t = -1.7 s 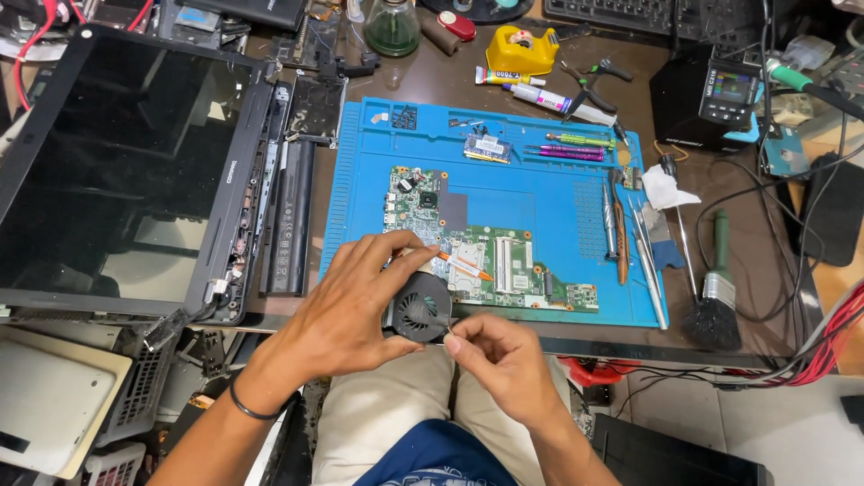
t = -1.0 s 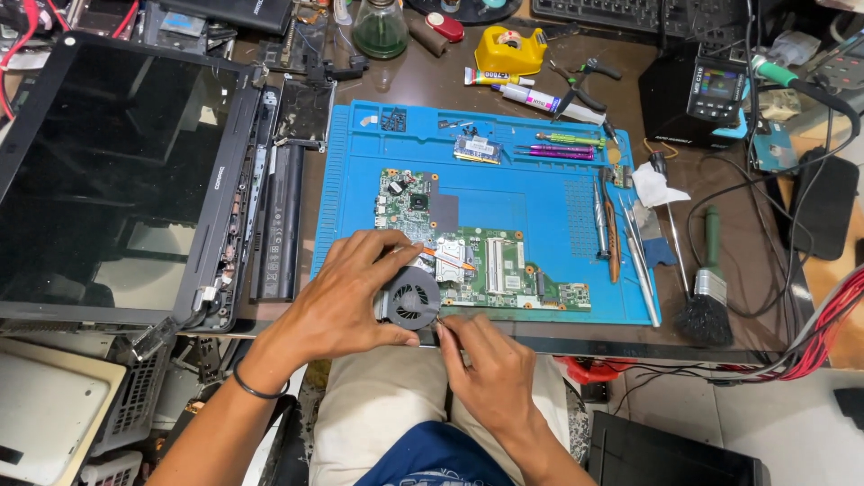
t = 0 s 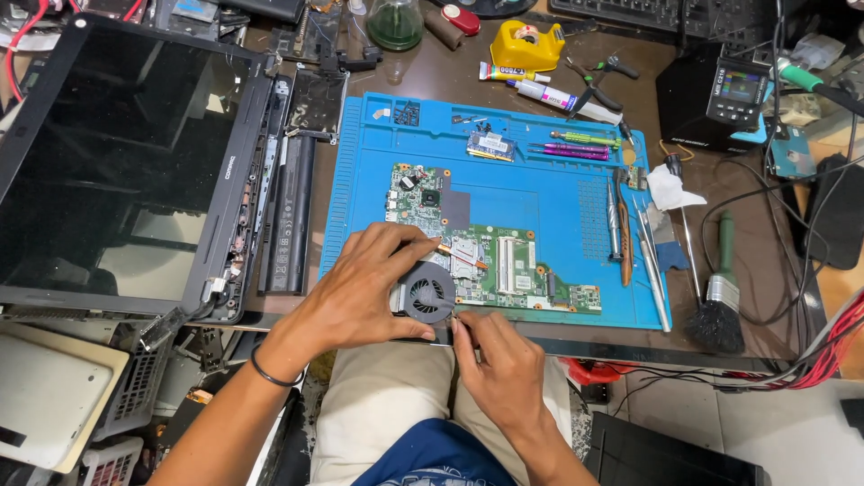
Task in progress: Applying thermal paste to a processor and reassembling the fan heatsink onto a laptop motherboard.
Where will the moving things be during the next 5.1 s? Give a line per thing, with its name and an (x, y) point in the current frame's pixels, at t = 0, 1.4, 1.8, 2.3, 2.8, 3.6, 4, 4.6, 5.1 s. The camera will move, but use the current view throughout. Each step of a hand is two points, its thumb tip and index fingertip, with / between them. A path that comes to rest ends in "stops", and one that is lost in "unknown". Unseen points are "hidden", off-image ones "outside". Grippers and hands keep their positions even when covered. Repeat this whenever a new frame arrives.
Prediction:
left hand: (436, 342)/(438, 246) (431, 347)/(434, 237) (414, 335)/(417, 213) (380, 315)/(395, 237) (378, 295)/(394, 233) (384, 315)/(403, 241) (386, 315)/(401, 249) (375, 297)/(399, 250) (387, 312)/(406, 258)
right hand: (460, 322)/(459, 323) (469, 282)/(464, 240) (469, 280)/(463, 244) (466, 278)/(463, 243) (468, 277)/(467, 242) (468, 277)/(467, 241) (466, 278)/(464, 244) (468, 277)/(468, 242) (471, 274)/(471, 241)

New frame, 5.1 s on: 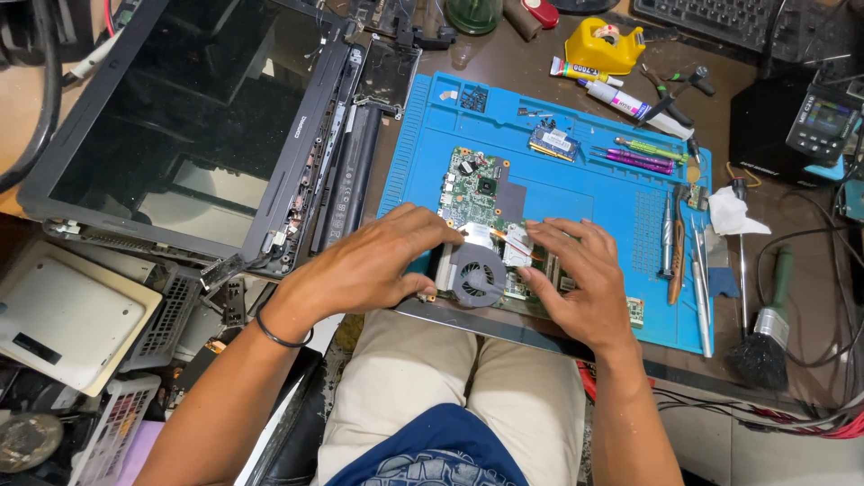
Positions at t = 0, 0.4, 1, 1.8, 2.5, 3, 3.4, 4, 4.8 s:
laptop cooling fan with copper heatsink: (478, 273) (504, 259) (531, 258) (503, 269) (475, 271) stops
left hand: (435, 292)/(461, 242) (458, 291)/(473, 216) (515, 289)/(510, 216) (451, 301)/(472, 231) (425, 288)/(458, 237) (438, 290)/(457, 247) (439, 296)/(453, 247) stops
right hand: (520, 268)/(526, 235) (549, 262)/(551, 234) (556, 262)/(554, 232) (545, 273)/(558, 227) (522, 270)/(530, 229) (519, 268)/(526, 225) (520, 272)/(529, 225) (519, 272)/(527, 226) (605, 254)/(602, 227)

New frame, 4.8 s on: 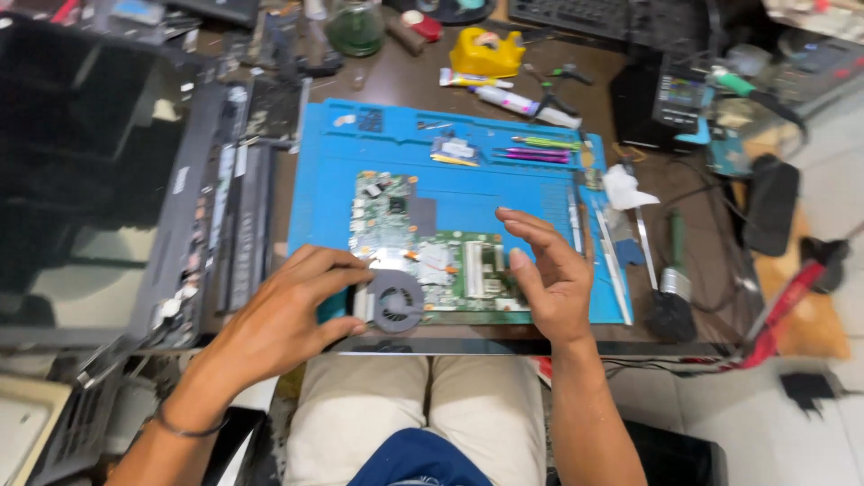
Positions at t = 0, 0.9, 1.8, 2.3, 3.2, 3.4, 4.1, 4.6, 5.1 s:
long screwdriver with black and red handle: (639, 221) (680, 206) (790, 269) (812, 292) (582, 244) (579, 247) (578, 253) (520, 229) (519, 225)
green-handled brush with black bristles: (675, 282) (675, 282) (685, 271) (664, 261) stops
left hand: (360, 329)/(369, 278) (396, 354)/(388, 234) (401, 346)/(410, 242) (404, 347)/(410, 246) (398, 348)/(407, 247) stops
right hand: (511, 254)/(505, 229) (679, 227)/(680, 219) (694, 250)/(677, 252) (779, 271)/(753, 259) (484, 272)/(471, 284) (482, 275)/(475, 286) (479, 272)/(471, 272) (460, 265)/(466, 268) (445, 268)/(452, 272)

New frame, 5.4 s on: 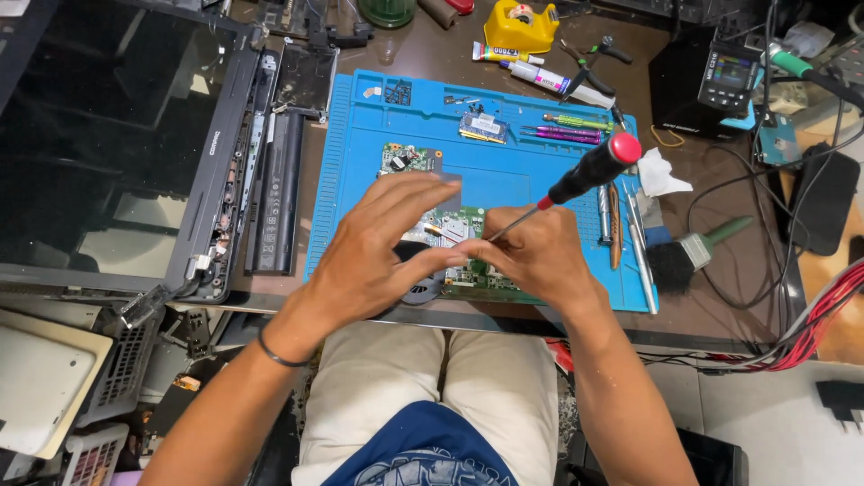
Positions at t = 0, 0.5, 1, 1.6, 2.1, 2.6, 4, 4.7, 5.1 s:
long screwdriver with black and red handle: (535, 209) (524, 212) (551, 202) (571, 177) (540, 154) (533, 157) (513, 153) (507, 149) (476, 144)
left hand: (465, 261)/(464, 187) (515, 223)/(534, 222) (427, 216)/(434, 212) (405, 225)/(412, 221) (407, 216)/(412, 208) (514, 190)/(504, 160) (497, 163)/(516, 164) (520, 166)/(500, 151) (482, 148)/(485, 152)
right hand: (456, 246)/(499, 253) (489, 250)/(499, 246) (489, 239)/(491, 234) (488, 201)/(490, 201) (471, 197)/(470, 193) (497, 195)/(520, 210) (481, 191)/(495, 202) (479, 189)/(487, 209) (479, 200)/(474, 179)

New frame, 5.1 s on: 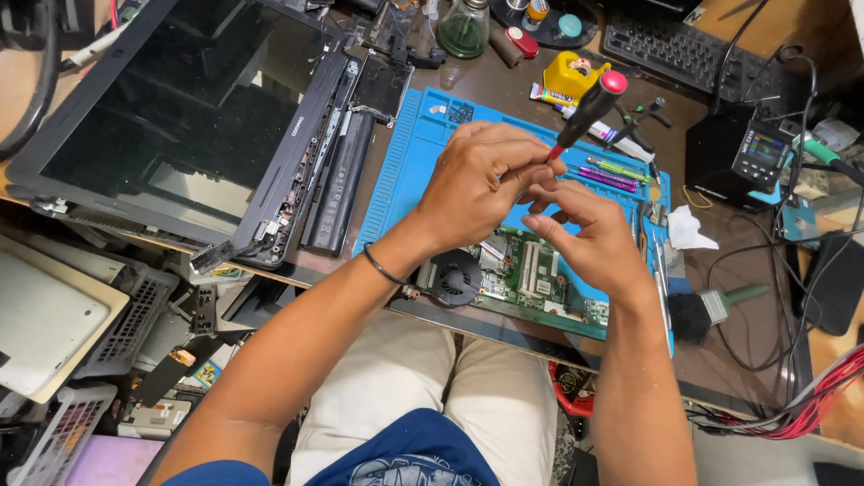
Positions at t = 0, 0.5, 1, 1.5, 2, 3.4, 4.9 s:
long screwdriver with black and red handle: (547, 162) (549, 165) (557, 170) (585, 190) (588, 217) (591, 227) (558, 228)
left hand: (552, 166)/(553, 170) (570, 186)/(561, 150) (565, 175)/(564, 171) (575, 201)/(592, 187) (578, 228)/(597, 210) (590, 255)/(581, 243) (514, 261)/(520, 252)
right hand: (528, 216)/(527, 197) (523, 207)/(523, 221) (520, 213)/(526, 222) (539, 223)/(537, 237) (544, 254)/(545, 269) (716, 248)/(763, 153) (611, 207)/(624, 167)

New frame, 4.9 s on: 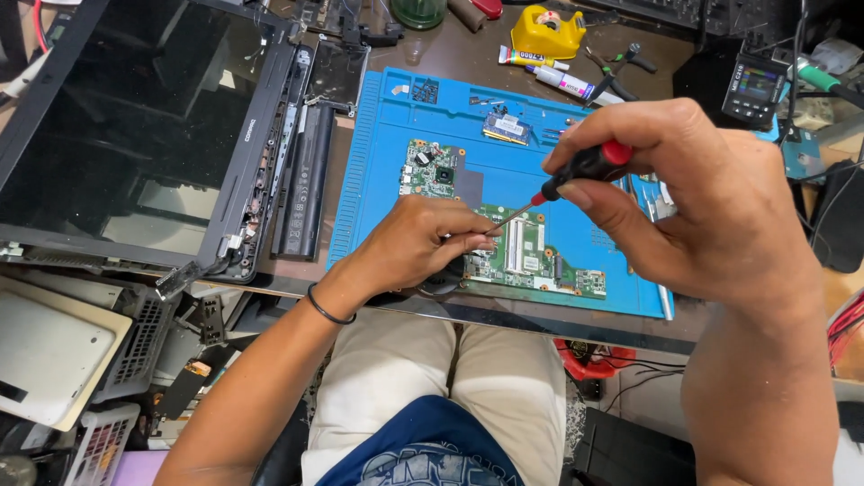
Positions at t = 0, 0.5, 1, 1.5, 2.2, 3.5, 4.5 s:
laptop cooling fan with copper heatsink: (444, 279) (444, 279) (444, 279) (444, 279) (437, 260) hidden hidden
long screwdriver with black and red handle: (527, 207) (530, 206) (535, 208) (532, 207) (538, 189) (526, 199) (534, 209)
left hand: (490, 244)/(497, 234) (487, 244)/(495, 235) (490, 245)/(497, 236) (478, 277)/(489, 205) (453, 313)/(433, 213) (521, 218)/(526, 206) (531, 241)/(511, 234)
right hand: (572, 181)/(579, 135) (581, 176)/(581, 141) (594, 188)/(575, 149) (561, 202)/(623, 159) (566, 150)/(576, 125) (594, 180)/(546, 96) (531, 209)/(681, 181)

